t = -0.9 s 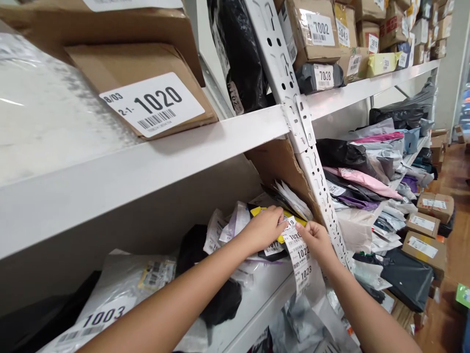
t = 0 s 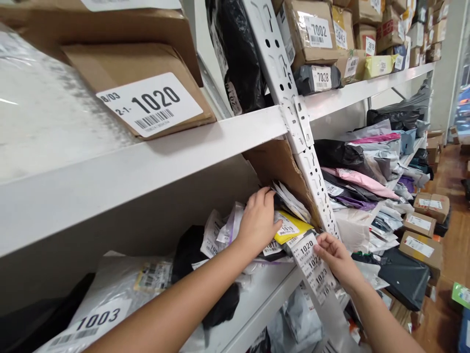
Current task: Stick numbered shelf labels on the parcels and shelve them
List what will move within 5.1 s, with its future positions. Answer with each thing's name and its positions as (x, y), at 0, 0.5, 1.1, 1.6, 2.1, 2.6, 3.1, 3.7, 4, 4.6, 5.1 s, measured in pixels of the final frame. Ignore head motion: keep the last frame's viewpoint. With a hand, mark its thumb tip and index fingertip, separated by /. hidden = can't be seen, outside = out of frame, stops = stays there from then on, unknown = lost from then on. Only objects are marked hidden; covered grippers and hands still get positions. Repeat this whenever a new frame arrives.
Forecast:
strip of numbered labels: (316, 269) (299, 246) (301, 257) (298, 249) (298, 252) (301, 254) (310, 257) (299, 247) (299, 248) (302, 248) (309, 252)
black mailer bag: hidden (267, 203) (266, 209) (269, 209) (266, 209) (265, 209) (271, 215) (260, 207) stops
left hand: (276, 219)/(276, 201) (280, 223)/(285, 228) (285, 218)/(278, 222) (279, 217)/(275, 223) (278, 220)/(277, 224) (277, 222)/(276, 226) (282, 219)/(288, 209) (298, 224)/(287, 225) (293, 220)/(284, 222) (290, 218)/(281, 220) (291, 221)/(284, 224)
right hand: (313, 246)/(313, 247) (298, 229)/(300, 227) (288, 218)/(291, 222) (287, 220)/(293, 229) (289, 227)/(299, 237) (294, 231)/(305, 242) (314, 242)/(315, 243) (297, 223)/(298, 235) (299, 222)/(305, 238) (299, 225)/(304, 237) (306, 238)/(311, 245)

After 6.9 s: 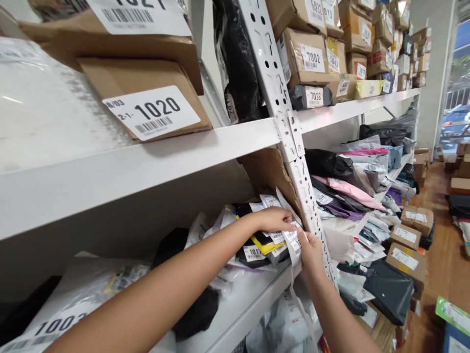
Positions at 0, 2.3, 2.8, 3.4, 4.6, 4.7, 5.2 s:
strip of numbered labels: (295, 255) (294, 249) (292, 259) (297, 262) (341, 265) (338, 264) outside
white mailer bag: (288, 206) hidden (278, 210) (277, 212) (286, 214) (281, 212) (281, 212)
right hand: (297, 227)/(296, 239) (286, 221)/(292, 230) (289, 227)/(287, 236) (292, 229)/(287, 234) (345, 247)/(342, 245) (345, 249)/(345, 246) unknown

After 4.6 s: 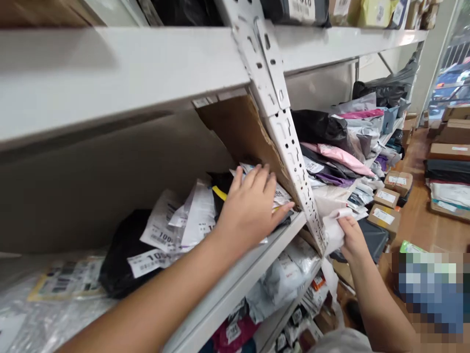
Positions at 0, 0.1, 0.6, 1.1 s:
strip of numbered labels: (333, 235) (329, 235) (437, 352) outside
left hand: (297, 213)/(282, 184) (341, 257)/(306, 199) (340, 351)/outside (466, 346)/outside

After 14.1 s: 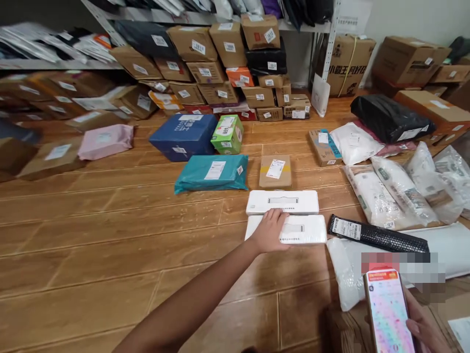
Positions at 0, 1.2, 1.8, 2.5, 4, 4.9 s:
white printed box with handle: (289, 229) (282, 279) (281, 285) stops
white printed box with handle: (283, 202) (283, 202) (291, 208) (235, 243) (234, 263) (246, 259)
smartphone: (389, 314) (357, 326) outside (313, 345) (317, 260) (302, 256)
left hand: (287, 247)/(289, 216) (287, 322)/(300, 314) (270, 218)/(271, 193) (236, 270)/(210, 260) (251, 303)/(242, 283) (260, 287)/(253, 277)
right hand: (392, 314)/(380, 282) (359, 319)/(350, 298) outside (309, 344)/(306, 333) (313, 248)/(316, 239) (298, 243)/(301, 233)

